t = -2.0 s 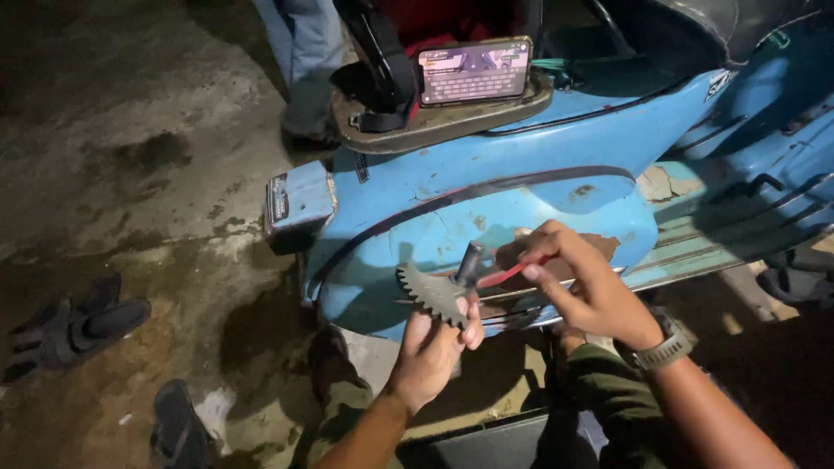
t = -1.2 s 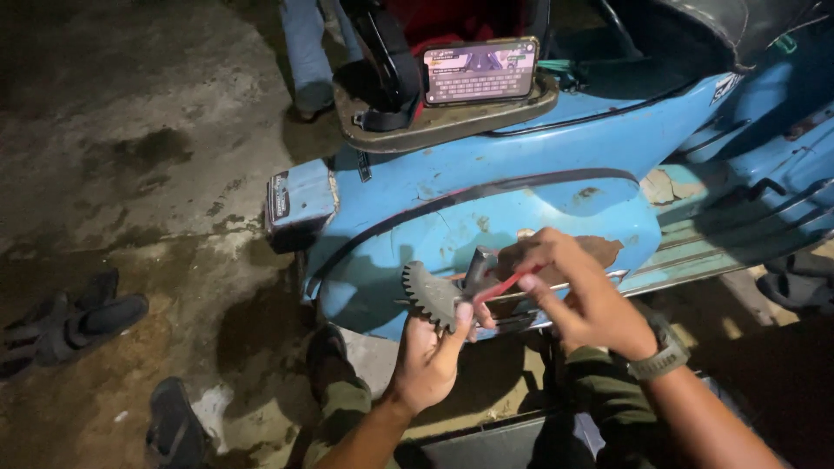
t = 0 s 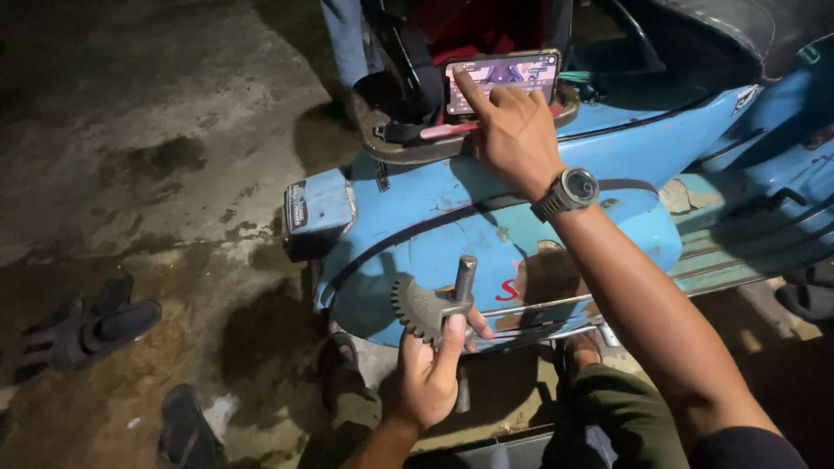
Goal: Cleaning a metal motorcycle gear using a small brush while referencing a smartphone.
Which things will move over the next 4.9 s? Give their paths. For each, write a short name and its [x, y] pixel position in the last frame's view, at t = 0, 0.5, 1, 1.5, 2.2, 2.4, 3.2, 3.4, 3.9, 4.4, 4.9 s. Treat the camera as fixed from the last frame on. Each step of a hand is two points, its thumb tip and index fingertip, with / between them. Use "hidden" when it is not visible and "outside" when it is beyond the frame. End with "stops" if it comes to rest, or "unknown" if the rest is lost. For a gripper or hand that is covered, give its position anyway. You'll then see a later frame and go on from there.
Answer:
metal sector gear with shaft: [438, 306] [444, 308] [466, 304] [458, 302] stops
pink toothbrush: [485, 124] [529, 207] [550, 306] [554, 142] [550, 125] [549, 125] [509, 104] [506, 101] [537, 133] [562, 134] [584, 135]
left hand: [458, 316]/[482, 320] [462, 318]/[486, 327] [485, 317]/[503, 318] [476, 315]/[494, 313] [474, 320]/[491, 315] [474, 320]/[493, 317] [477, 320]/[498, 326] [475, 321]/[493, 323] [472, 322]/[493, 324] [473, 321]/[489, 302] [474, 320]/[491, 314]
right hand: [482, 124]/[461, 66] [527, 200]/[509, 139] [539, 295]/[526, 262] [534, 143]/[510, 97] [527, 120]/[504, 91] [530, 117]/[504, 86] [471, 126]/[456, 64] [467, 122]/[455, 62] [517, 124]/[491, 93] [547, 127]/[522, 85] [569, 144]/[559, 95]

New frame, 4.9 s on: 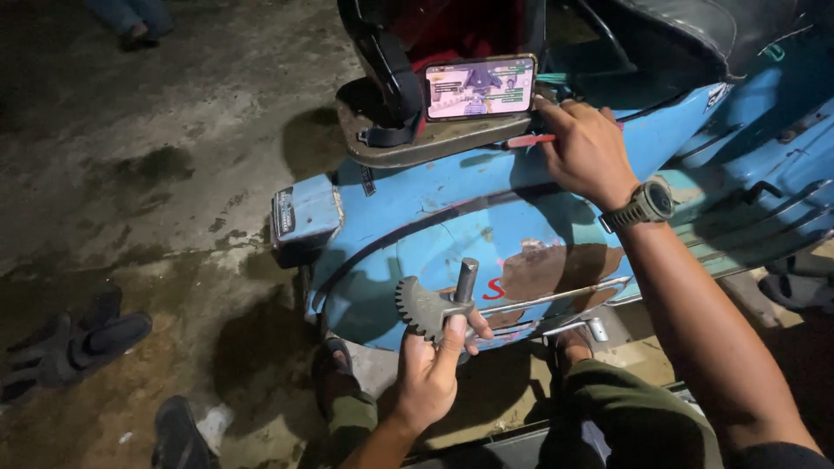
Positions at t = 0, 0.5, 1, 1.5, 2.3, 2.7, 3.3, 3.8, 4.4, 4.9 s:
pink toothbrush: [563, 135] [550, 145] [525, 148] [515, 300] [518, 277] [503, 284] [485, 145] [510, 159] [541, 145] [529, 145]
left hand: [459, 319]/[476, 314] [460, 320]/[477, 312] [453, 320]/[474, 320] [461, 313]/[483, 317] [461, 317]/[485, 322] [459, 318]/[484, 304] [441, 317]/[465, 306] [439, 318]/[464, 307] [453, 316]/[473, 307] [449, 317]/[470, 308]
right hand: [549, 144]/[538, 97] [533, 154]/[525, 102] [506, 156]/[488, 104] [520, 304]/[517, 294] [524, 281]/[519, 278] [516, 288]/[507, 291] [460, 157]/[447, 106] [486, 168]/[470, 112] [519, 155]/[504, 101] [508, 151]/[487, 100]

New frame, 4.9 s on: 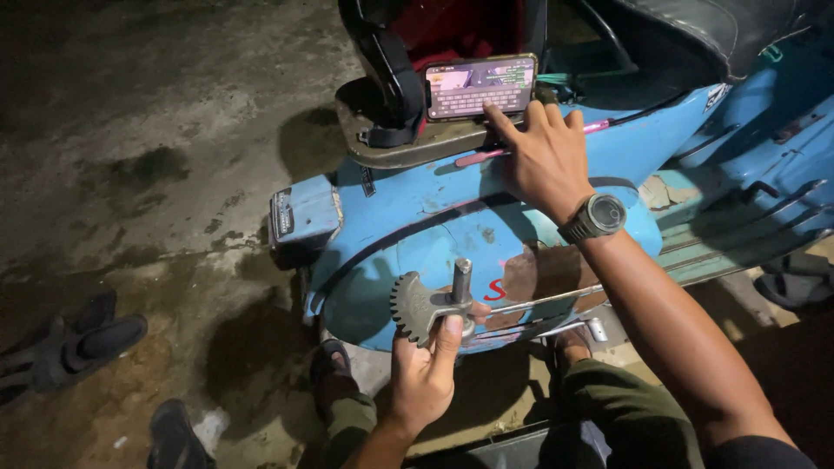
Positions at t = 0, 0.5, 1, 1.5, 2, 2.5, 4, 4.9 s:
metal sector gear with shaft: [435, 305] [436, 304] [436, 303] [435, 303] [436, 304] [436, 303] [461, 304] [470, 309]
pink toothbrush: [532, 145] [543, 144] [534, 149] [533, 145] [553, 142] [555, 137] [534, 294] [538, 293]
left hand: [454, 318]/[475, 309] [456, 319]/[477, 310] [455, 318]/[476, 308] [454, 318]/[473, 306] [455, 319]/[472, 306] [455, 319]/[474, 305] [476, 321]/[485, 336] [488, 324]/[507, 317]
right hand: [511, 151]/[489, 100] [523, 156]/[506, 96] [511, 170]/[494, 103] [509, 168]/[494, 99] [527, 157]/[518, 90] [528, 154]/[525, 83] [531, 306]/[533, 295] [549, 295]/[545, 297]

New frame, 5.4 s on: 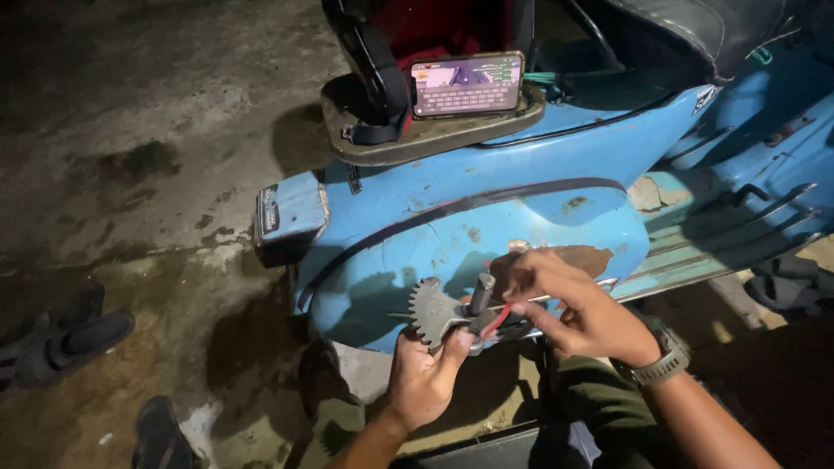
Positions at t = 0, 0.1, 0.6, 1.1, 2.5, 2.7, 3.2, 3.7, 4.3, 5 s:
metal sector gear with shaft: [451, 310] [451, 311] [446, 307] [436, 307] [429, 303] [434, 303] [444, 311] [442, 314] [421, 305] [422, 309]
pink toothbrush: [511, 305] [517, 294] [502, 306] [514, 293] [517, 280] [521, 277] [514, 286] [515, 281] [519, 138] [517, 171]
left hand: [466, 328]/[478, 303] [467, 330]/[480, 307] [461, 330]/[473, 311] [456, 324]/[478, 317] [449, 322]/[472, 314] [453, 322]/[471, 312] [465, 328]/[471, 296] [467, 330]/[468, 300] [446, 317]/[458, 300] [448, 319]/[457, 304]
right hand: [515, 310]/[513, 311] [529, 291]/[525, 295] [509, 309]/[506, 312] [516, 300]/[503, 295] [508, 286]/[514, 290] [512, 288]/[506, 285] [516, 297]/[503, 295] [515, 290]/[499, 290] [492, 141]/[474, 92] [491, 186]/[482, 121]

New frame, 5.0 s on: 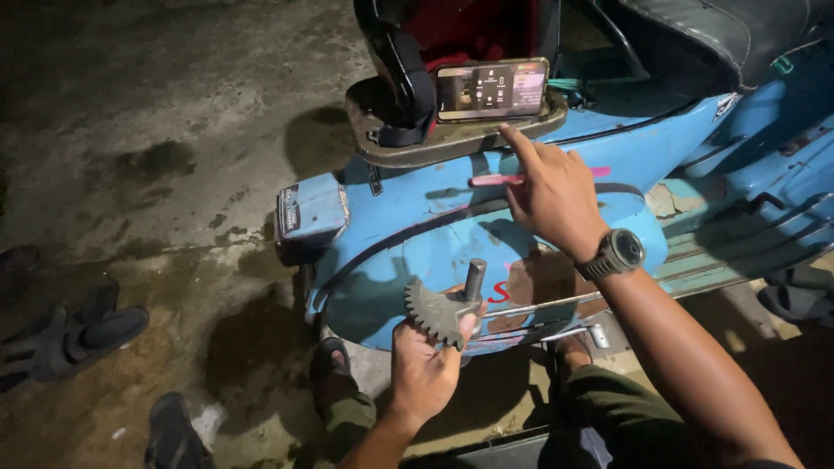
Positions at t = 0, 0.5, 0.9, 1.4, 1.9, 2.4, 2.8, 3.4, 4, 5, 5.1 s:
metal sector gear with shaft: [447, 309] [449, 308] [447, 307] [448, 307] [449, 309] [452, 301] [452, 303] [446, 303] [460, 304] [469, 315] [468, 315]
pink toothbrush: [540, 176] [544, 147] [549, 154] [536, 154] [551, 154] [553, 173] [548, 141] [554, 168] [538, 291] [540, 280] [533, 293]
left hand: [473, 319]/[481, 305] [475, 319]/[485, 305] [472, 318]/[480, 305] [475, 318]/[484, 299] [473, 319]/[482, 302] [476, 314]/[481, 300] [474, 317]/[481, 299] [472, 316]/[475, 293] [482, 320]/[481, 308] [494, 327]/[488, 298] [495, 328]/[494, 299]
right hand: [512, 190]/[506, 126] [523, 152]/[505, 93] [523, 162]/[513, 101] [516, 156]/[499, 90] [532, 161]/[518, 88] [503, 188]/[510, 118] [511, 154]/[502, 93] [518, 182]/[521, 111] [532, 304]/[525, 302] [547, 289]/[538, 291] [542, 296]/[522, 299]

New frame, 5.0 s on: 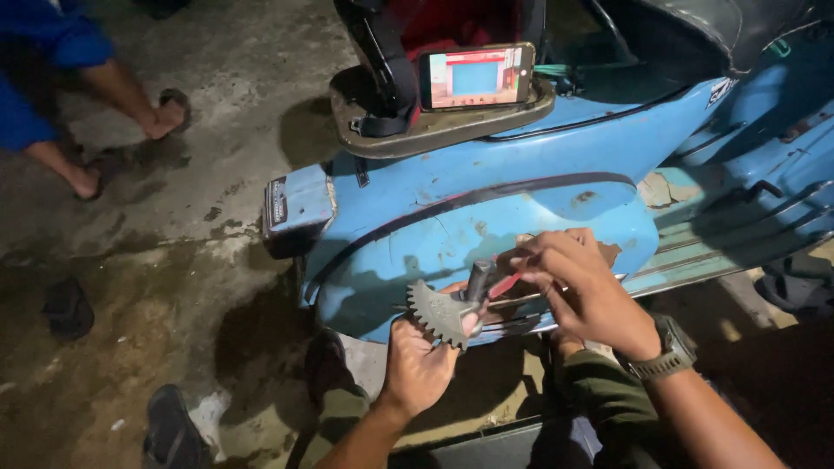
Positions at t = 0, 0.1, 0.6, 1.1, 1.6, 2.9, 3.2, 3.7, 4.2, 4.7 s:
pink toothbrush: [524, 271] [517, 284] [523, 273] [514, 287] [516, 284] [531, 284] [530, 287] [513, 298] [522, 288] [527, 283]
left hand: [475, 319]/[471, 290] [475, 321]/[476, 290] [472, 317]/[478, 294] [478, 322]/[473, 304] [476, 317]/[476, 301] [485, 323]/[497, 317] [482, 326]/[493, 318] [472, 325]/[485, 308] [473, 333]/[478, 320] [475, 334]/[478, 310]
right hand: [531, 280]/[521, 282] [526, 287]/[505, 291] [529, 279]/[514, 277] [523, 294]/[509, 294] [527, 289]/[510, 283] [540, 288]/[529, 291] [531, 291]/[522, 283] [515, 305]/[511, 302] [532, 293]/[522, 297] [525, 291]/[520, 287]

